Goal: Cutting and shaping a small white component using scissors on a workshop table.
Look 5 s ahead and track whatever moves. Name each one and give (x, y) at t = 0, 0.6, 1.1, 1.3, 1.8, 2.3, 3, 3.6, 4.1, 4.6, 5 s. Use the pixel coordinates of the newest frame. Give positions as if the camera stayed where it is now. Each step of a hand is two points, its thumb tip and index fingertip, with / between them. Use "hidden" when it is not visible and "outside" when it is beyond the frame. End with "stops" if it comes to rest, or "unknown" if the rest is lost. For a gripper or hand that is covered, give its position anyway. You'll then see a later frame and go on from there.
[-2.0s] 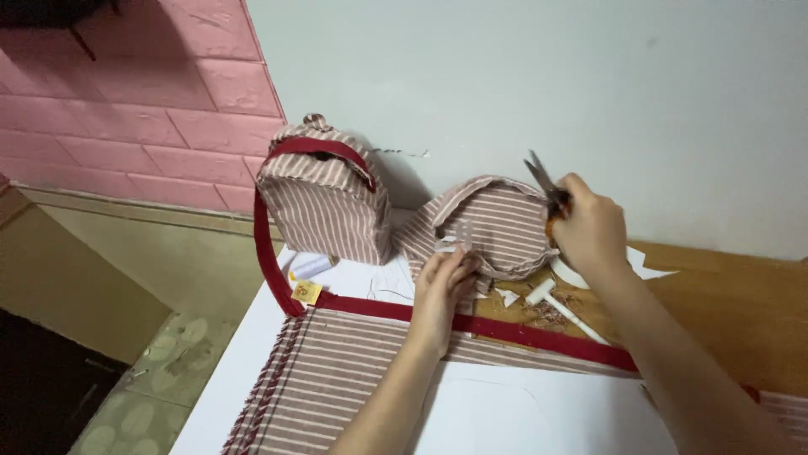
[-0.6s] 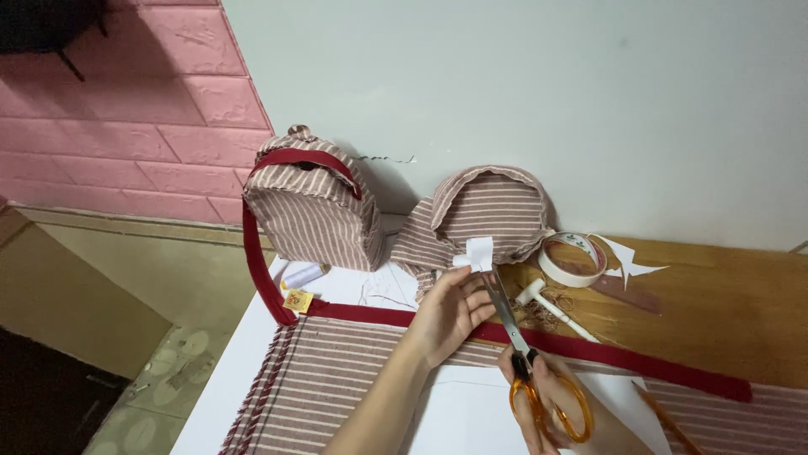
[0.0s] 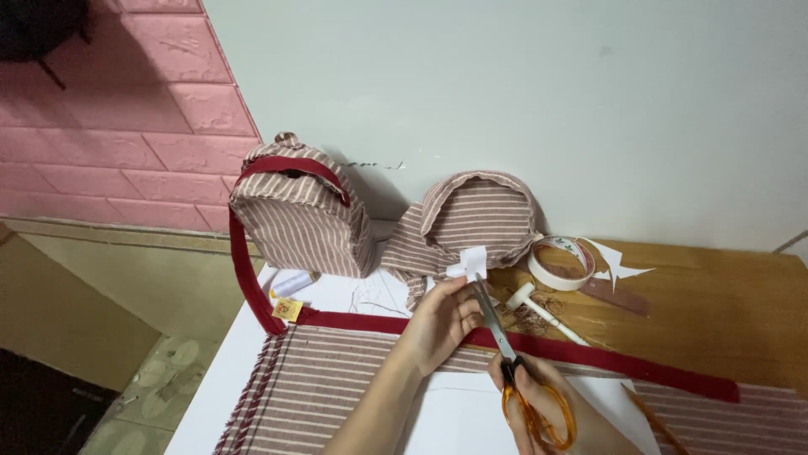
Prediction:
orange-handled scissors: (511, 361) (512, 366) (514, 367) (517, 361) (528, 356) (525, 354) (595, 339) (606, 324) (611, 324) (609, 325) (603, 326)
small folded white paper piece: (471, 263) (467, 267) (469, 266) (474, 263) (472, 261) (484, 267) (511, 307) (521, 313) (527, 316) (527, 319) (521, 310)
left hand: (466, 279)/(483, 281) (460, 278)/(480, 273) (456, 275)/(475, 270) (460, 274)/(464, 280) (456, 265)/(465, 274) (469, 279)/(486, 288) (499, 302)/(513, 294) (520, 322)/(524, 291) (527, 326)/(524, 291) (530, 336)/(530, 305) (526, 322)/(525, 297)
right hand: (516, 365)/(500, 390) (493, 378)/(502, 397) (493, 379)/(503, 395) (508, 365)/(502, 388) (556, 349)/(510, 386) (550, 343)/(513, 390) (550, 332)/(561, 353) (545, 329)/(567, 315) (546, 327)/(572, 319) (546, 327)/(572, 322) (542, 332)/(565, 323)

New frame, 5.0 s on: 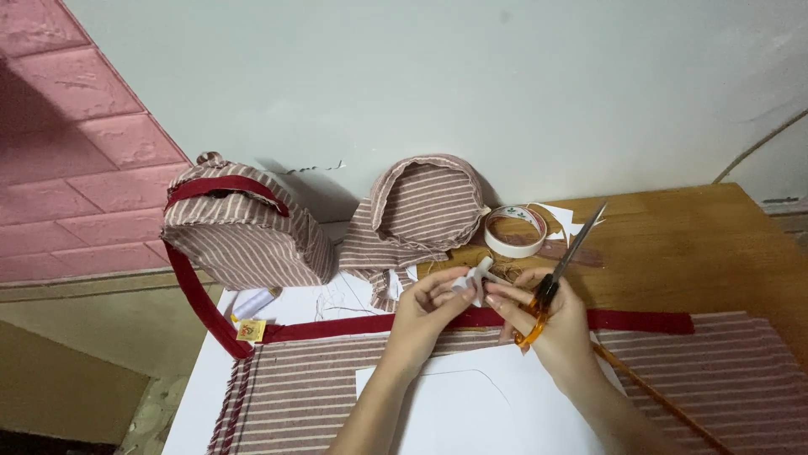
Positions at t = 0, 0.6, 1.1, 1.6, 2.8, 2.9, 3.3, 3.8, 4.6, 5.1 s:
orange-handled scissors: (549, 286) (544, 292) (530, 297) (482, 345) stops
small folded white paper piece: (470, 286) (472, 287) (439, 264) (417, 255) (420, 256) (418, 255) (413, 254) (419, 255) stops
left hand: (473, 296)/(472, 272) (476, 300)/(472, 271) (436, 274)/(435, 250) (407, 264)/(413, 257) (413, 263)/(422, 245) (410, 264)/(418, 247) (404, 260)/(411, 246) (411, 263)/(421, 246) stops
right hand: (494, 303)/(515, 289) (487, 312)/(519, 294) (492, 315)/(501, 289) (467, 351)/(465, 372) (462, 360)/(467, 375) (464, 356)/(466, 375) (471, 349)/(456, 366) (471, 343)/(468, 371) (475, 340)/(475, 370) (476, 343)/(469, 363)

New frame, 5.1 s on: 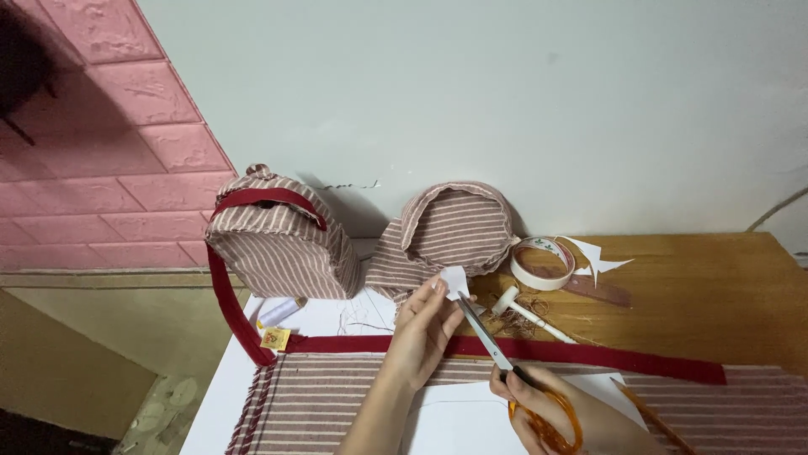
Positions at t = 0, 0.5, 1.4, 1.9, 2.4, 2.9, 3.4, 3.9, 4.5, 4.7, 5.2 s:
orange-handled scissors: (510, 370) (511, 376) (574, 331) (586, 328) (597, 323) (594, 329) (600, 325) (606, 326) (598, 327) (598, 327) (605, 330)
small folded white paper piece: (454, 283) (451, 281) (499, 317) (510, 317) (521, 309) (515, 315) (508, 308) (515, 316) (500, 299) (504, 301) (514, 311)
left hand: (446, 289)/(454, 270) (442, 286)/(453, 271) (503, 326)/(501, 297) (502, 320)/(502, 289) (514, 336)/(507, 303) (516, 336)/(512, 314) (510, 332)/(510, 311) (517, 338)/(508, 315) (491, 312)/(505, 314) (489, 310)/(502, 315) (503, 318)/(507, 312)
right hand: (503, 374)/(494, 394) (493, 383)/(494, 404) (514, 345)/(555, 332) (523, 339)/(564, 328) (534, 331)/(571, 321) (527, 338)/(563, 326) (533, 332)/(569, 321) (537, 328)/(577, 320) (529, 335)/(567, 320) (529, 334)/(564, 323) (531, 336)/(573, 320)

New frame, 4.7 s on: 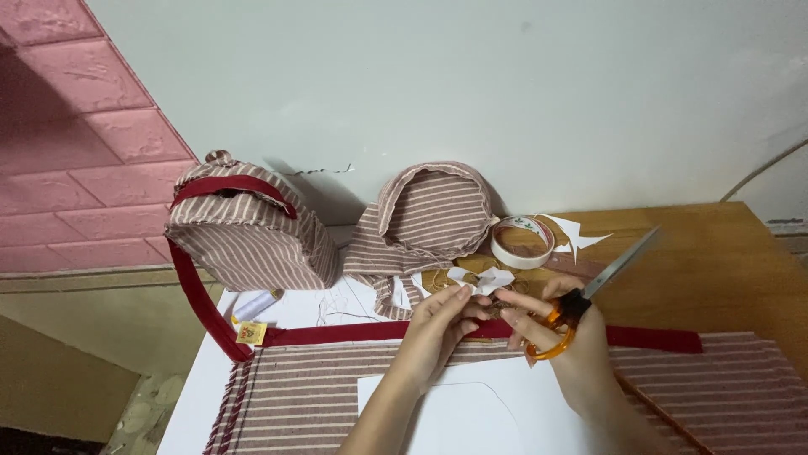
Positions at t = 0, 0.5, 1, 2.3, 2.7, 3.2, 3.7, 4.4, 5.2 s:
orange-handled scissors: (576, 302) (583, 304) (563, 307) (494, 330) (477, 350) (482, 345) (474, 354) (482, 341) (483, 338)
small folded white paper piece: (482, 281) (493, 290) (482, 289) (425, 258) (423, 256) (429, 263) (417, 270) (431, 272) (428, 266)
left hand: (467, 291)/(482, 294) (481, 298)/(486, 291) (479, 305)/(476, 282) (426, 276)/(420, 255) (425, 273)/(419, 249) (432, 276)/(424, 254) (418, 268)/(398, 252) (429, 273)/(424, 251) (421, 268)/(425, 265)
right hand: (509, 313)/(543, 299) (511, 315)/(551, 296) (497, 324)/(531, 302) (479, 360)/(475, 290) (476, 378)/(468, 334) (476, 365)/(449, 322) (464, 378)/(433, 339) (480, 361)/(451, 318) (482, 350)/(453, 316)

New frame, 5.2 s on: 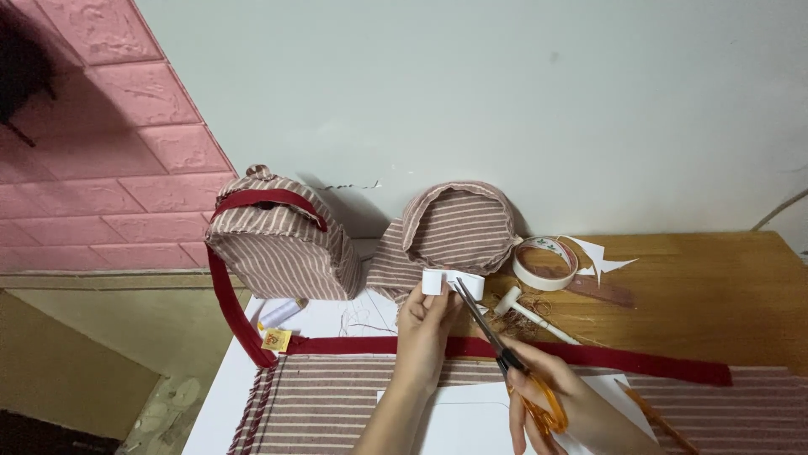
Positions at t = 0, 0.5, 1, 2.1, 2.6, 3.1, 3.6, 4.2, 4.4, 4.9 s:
orange-handled scissors: (506, 358) (506, 357) (504, 357) (501, 358) (502, 358) (508, 359) (512, 359) (518, 360) (523, 361) (598, 309)
small folded white paper piece: (452, 283) (452, 284) (453, 287) (451, 292) (451, 293) (454, 294) (454, 298) (453, 296) (451, 294) (484, 309)
left hand: (446, 285)/(449, 282) (448, 289)/(450, 271) (448, 287)/(445, 267) (435, 286)/(435, 267) (435, 289)/(436, 268) (437, 289)/(437, 266) (438, 293)/(440, 268) (438, 288)/(439, 270) (436, 285)/(438, 269) (472, 304)/(471, 285)
right hand: (506, 369)/(476, 334) (502, 373)/(480, 331) (502, 372)/(475, 334) (499, 378)/(481, 341) (500, 379)/(478, 345) (506, 382)/(491, 342) (511, 381)/(492, 344) (516, 381)/(499, 344) (517, 380)/(507, 344) (535, 345)/(550, 306)

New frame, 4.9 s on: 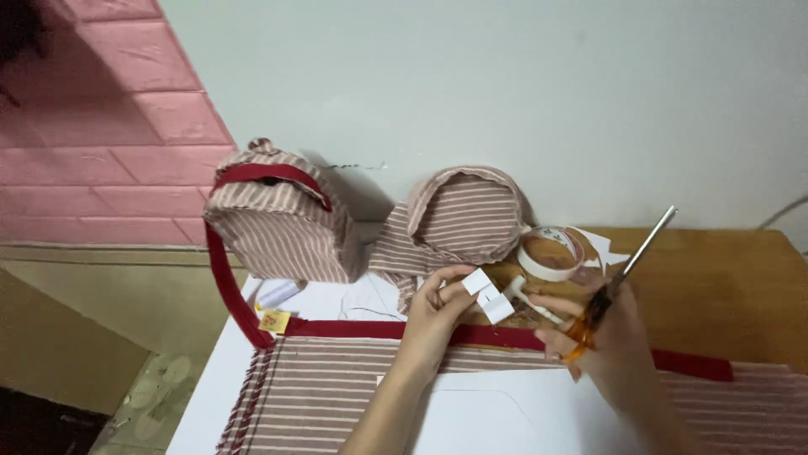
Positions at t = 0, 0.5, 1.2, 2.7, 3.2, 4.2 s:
orange-handled scissors: (602, 301) (591, 311) (604, 302) (586, 318) (610, 310) (749, 317)
small folded white paper piece: (487, 296) (506, 310) (522, 317) (519, 302) (533, 297) (498, 292)
left hand: (476, 291)/(474, 271) (494, 304)/(492, 288) (505, 334)/(526, 308) (509, 306)/(502, 278) (519, 311)/(507, 276) (504, 308)/(490, 270)
right hand: (536, 334)/(553, 296) (534, 337)/(573, 315) (544, 317)/(584, 311) (525, 329)/(572, 322) (539, 317)/(590, 318) (713, 367)/(738, 280)

